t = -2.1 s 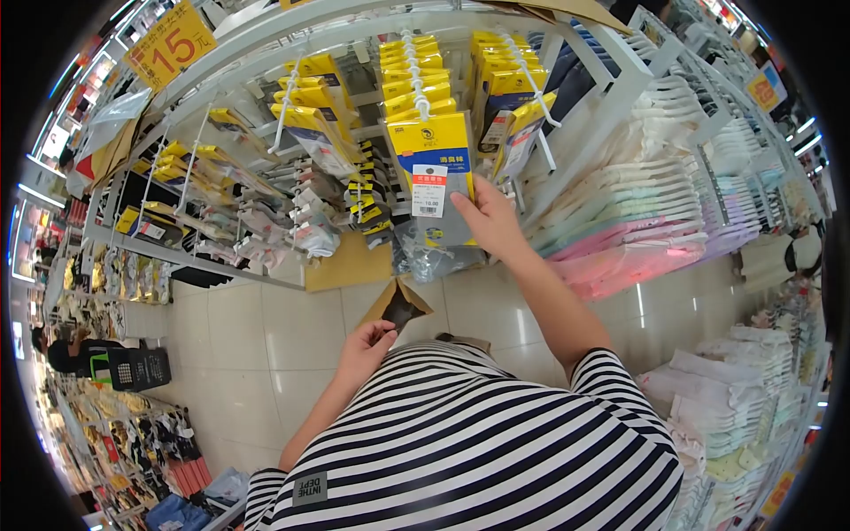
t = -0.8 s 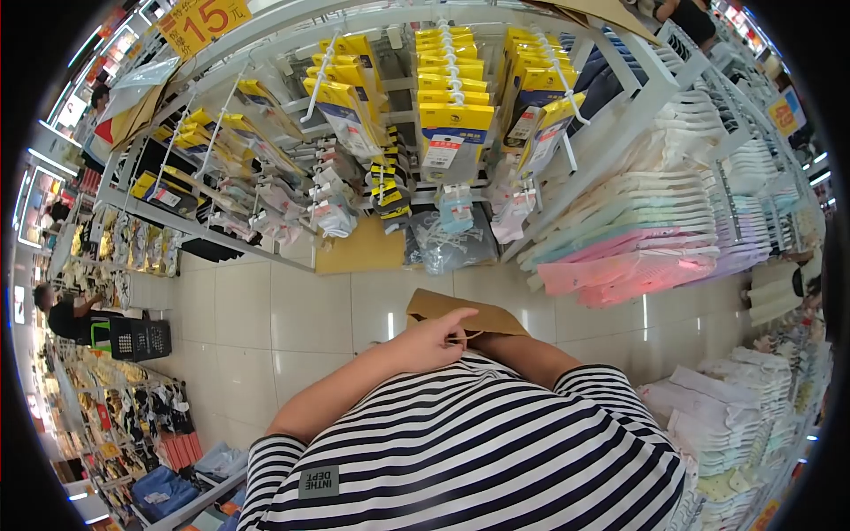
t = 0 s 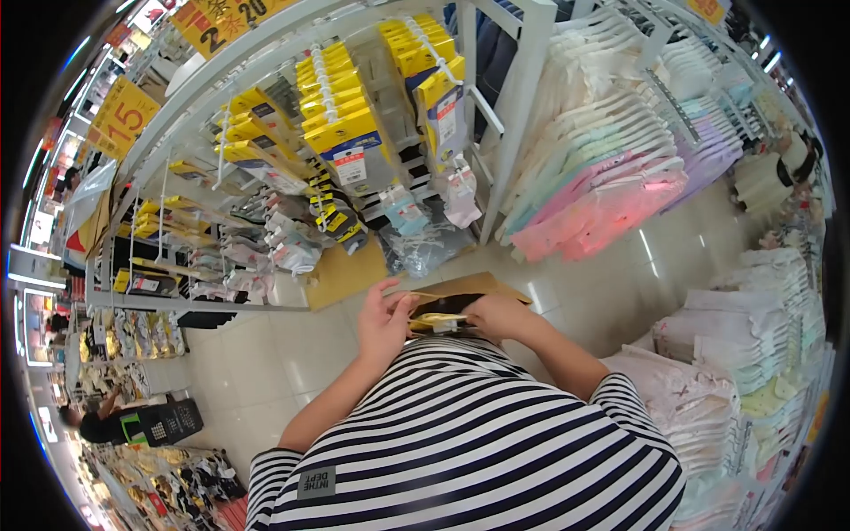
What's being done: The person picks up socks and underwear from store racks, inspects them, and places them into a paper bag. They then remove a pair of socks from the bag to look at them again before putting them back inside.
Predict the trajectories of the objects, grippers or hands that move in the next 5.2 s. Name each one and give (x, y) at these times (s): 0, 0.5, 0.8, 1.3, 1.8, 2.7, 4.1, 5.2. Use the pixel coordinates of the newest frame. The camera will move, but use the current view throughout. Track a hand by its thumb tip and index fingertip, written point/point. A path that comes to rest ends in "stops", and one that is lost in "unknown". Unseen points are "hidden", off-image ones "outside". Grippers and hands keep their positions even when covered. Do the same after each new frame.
brown paper bag: (454, 300) (463, 311) (476, 312) (451, 303) (435, 319) (366, 311) (294, 373) (291, 324)
white socks in yellow pack: (438, 321) (447, 322) (456, 332) (522, 294) (512, 286) (376, 344) (319, 336) (273, 202)
left hand: (408, 299)/(397, 282) (427, 309)/(423, 293) (433, 303)/(432, 289) (441, 316)/(439, 295) (431, 335)/(429, 327) (353, 353)/(362, 332) (322, 376)/(333, 370) (288, 340)/(293, 336)
right hand: (471, 321)/(470, 321) (482, 326)/(481, 325) (484, 331)/(481, 330) (536, 307)/(527, 289) (529, 286)/(523, 270) (411, 333)/(388, 300) (341, 377)/(348, 354) (288, 215)/(284, 199)

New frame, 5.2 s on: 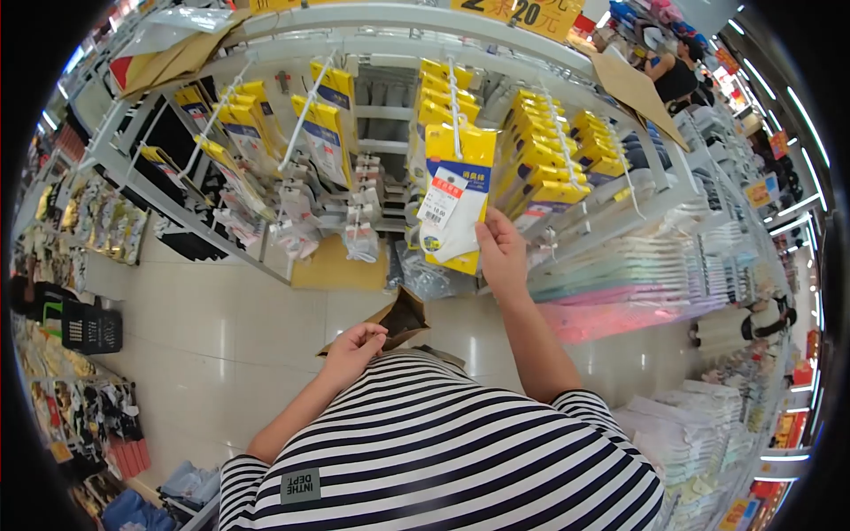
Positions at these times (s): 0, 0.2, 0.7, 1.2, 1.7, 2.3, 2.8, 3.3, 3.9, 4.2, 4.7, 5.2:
brown paper bag: (392, 323) (387, 299) (357, 284) (320, 316) (224, 338) (231, 347) (275, 331) (356, 312) (330, 337) (306, 328) (270, 297) (237, 295)
white socks in yellow pack: (456, 199) (446, 185) (435, 169) stops
lilac socks in yellow pack: hidden hidden hidden hidden hidden hidden (244, 340) (327, 324) (348, 298) (343, 301) (212, 197) (130, 181)
left hand: (383, 338)/(387, 335) (375, 319)/(378, 317) (366, 317)/(364, 293) (333, 323)/(340, 297) (266, 366)/(280, 356) (254, 364)/(261, 354) (281, 361)/(276, 330) (333, 333)/(343, 334) (357, 350)/(364, 336) (338, 354)/(344, 339) (272, 321)/(276, 311) (242, 314)/(250, 301)
right hand: (479, 226)/(476, 207) (466, 212)/(464, 197) (392, 296)/(391, 293) (350, 314)/(349, 321) (293, 358)/(296, 356) (298, 372)/(302, 364) (357, 380)/(348, 331) (354, 368)/(376, 313) (397, 337)/(394, 331) (370, 326)/(369, 309) (327, 229)/(332, 210) (319, 244)/(338, 231)

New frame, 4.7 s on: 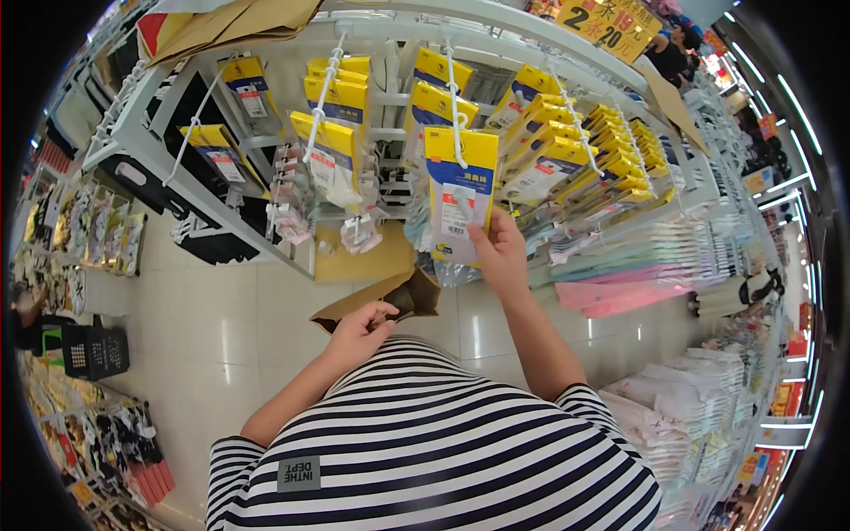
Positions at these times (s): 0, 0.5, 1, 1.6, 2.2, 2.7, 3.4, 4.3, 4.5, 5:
brown paper bag: (385, 300) (342, 303) (319, 287) (315, 305) (334, 294) (330, 297) (385, 313) (410, 354) (407, 367) (430, 365)
lilac socks in yellow pack: (460, 196) (440, 174) stops
white socks in yellow pack: hidden hidden hidden hidden hidden (424, 319) (451, 291) (460, 306) (456, 310) (441, 315)
left hand: (391, 326)/(394, 315) (352, 323)/(361, 307) (358, 319)/(376, 301) (365, 355)/(389, 324) (368, 332)/(385, 318) (365, 313)/(369, 282) (428, 308)/(430, 326) (464, 334)/(460, 319) (453, 333)/(452, 324) (430, 343)/(429, 337)
right hand: (473, 228)/(475, 209) (448, 242)/(469, 228) (352, 315)/(344, 309) (385, 339)/(383, 331) (391, 332)/(392, 322) (443, 314)/(443, 305) (492, 305)/(501, 277) (512, 349)/(506, 330) (510, 354)/(503, 346) (491, 341)/(506, 303)

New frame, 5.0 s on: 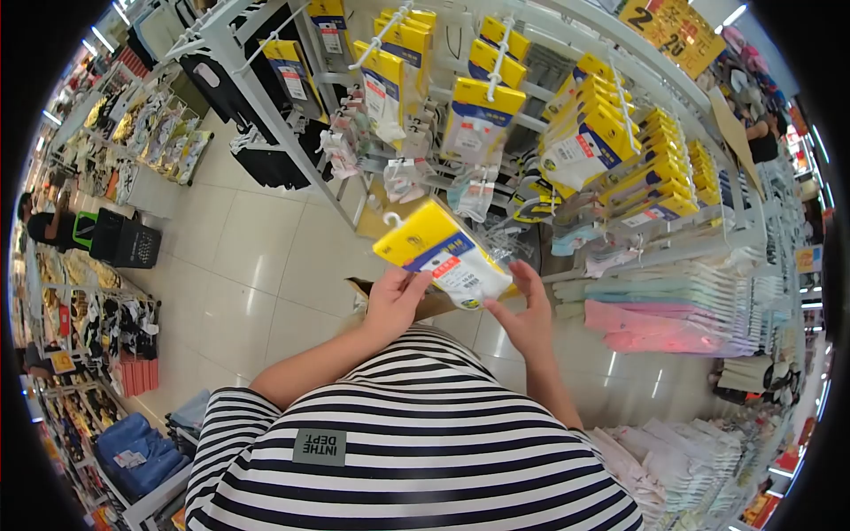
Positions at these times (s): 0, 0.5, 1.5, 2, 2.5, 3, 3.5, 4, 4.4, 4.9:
brown paper bag: (418, 300) (341, 248) (269, 214) (263, 216) (281, 221) (336, 247) (369, 244) (509, 339) (433, 305) (423, 296)
white socks in yellow pack: (446, 255) (425, 179) (375, 110) stops
white socks in yellow pack: hidden hidden hidden hidden (334, 250) (379, 289) (478, 286) (493, 278) (513, 287) (520, 288)
left hand: (425, 277)/(426, 272) (368, 266)/(372, 248) (293, 258)/(316, 225) (280, 278)/(315, 232) (302, 236)/(316, 187) (339, 278)/(369, 231) (407, 293)/(422, 268) (454, 299)/(464, 304) (474, 326)/(478, 323) (474, 327)/(475, 331)
right hand: (490, 299)/(516, 266) (435, 201)/(441, 186) (316, 258)/(315, 251) (328, 270)/(329, 264) (342, 257)/(345, 252) (367, 285)/(370, 286) (487, 306)/(487, 293) (492, 327)/(487, 312) (502, 340)/(496, 327) (504, 340)/(497, 333)

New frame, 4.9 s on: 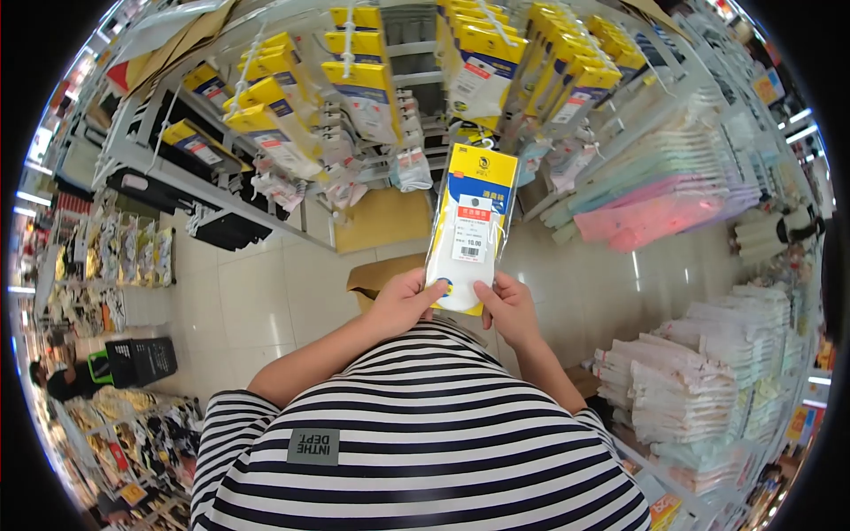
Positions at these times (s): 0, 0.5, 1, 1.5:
brown paper bag: (382, 277) (334, 293) (256, 274) (241, 265)
white socks in yellow pack: (470, 228) (405, 232) (316, 230) (298, 234)
left hand: (443, 285)/(448, 288) (386, 277)/(400, 273) (290, 263)/(305, 264) (264, 245)/(287, 256)
right hand: (477, 285)/(469, 282) (421, 285)/(420, 290) (314, 288)/(324, 304) (277, 290)/(287, 300)

